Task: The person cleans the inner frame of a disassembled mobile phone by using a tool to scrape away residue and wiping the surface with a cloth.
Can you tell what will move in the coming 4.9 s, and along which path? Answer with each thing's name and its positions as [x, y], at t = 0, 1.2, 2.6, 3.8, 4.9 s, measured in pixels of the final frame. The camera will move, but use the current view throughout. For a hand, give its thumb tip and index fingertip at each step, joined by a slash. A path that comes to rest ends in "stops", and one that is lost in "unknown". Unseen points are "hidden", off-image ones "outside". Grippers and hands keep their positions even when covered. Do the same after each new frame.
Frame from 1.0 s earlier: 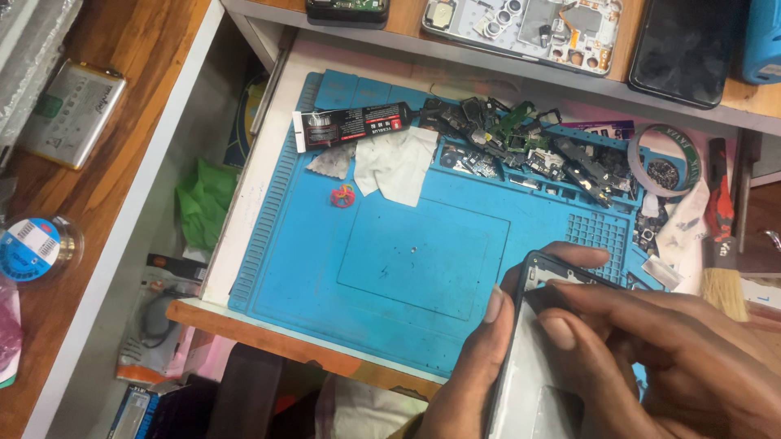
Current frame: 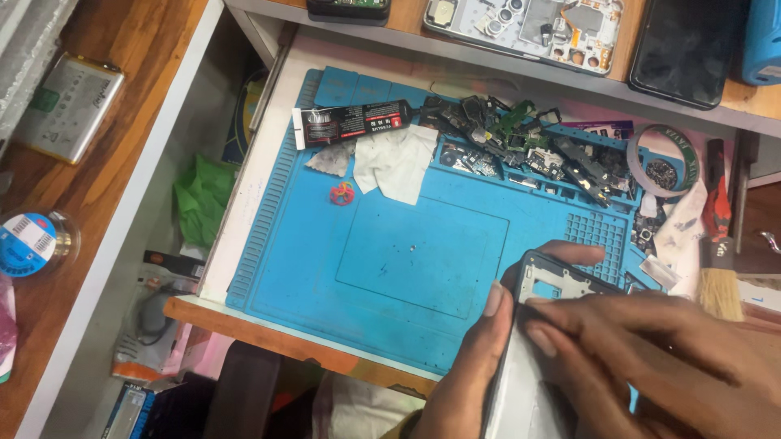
phone inner frame, silver with black rim: [549, 360] [537, 352] [514, 343] [509, 330] [539, 334]
small flat black scraper: [527, 316] [495, 362] hidden hidden [501, 382]
left hand: [490, 279]/[578, 261] [469, 277]/[538, 255] [447, 255]/[512, 230] [440, 253]/[492, 216] [469, 273]/[554, 281]
right hand: [540, 327]/[548, 298] [521, 384]/[520, 355] outside/[521, 420] [536, 434]/[534, 420] [531, 410]/[537, 379]

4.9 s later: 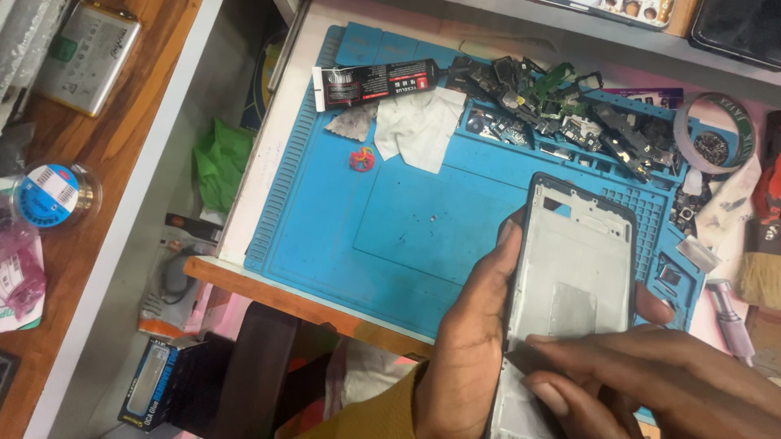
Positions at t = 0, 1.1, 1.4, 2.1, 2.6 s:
phone inner frame, silver with black rim: [570, 307] [538, 295] [542, 300] [561, 343] [572, 286]
small flat black scraper: [522, 357] hidden hidden [728, 265] [738, 259]
left hand: [495, 241]/[591, 251] [472, 221]/[559, 241] [479, 207]/[576, 236] [535, 226]/[591, 196] [498, 353]/[492, 280]
right hand: [553, 387]/[561, 356] [540, 424]/[538, 397] [548, 418]/[538, 397] [655, 297]/[690, 279] [689, 278]/[697, 255]

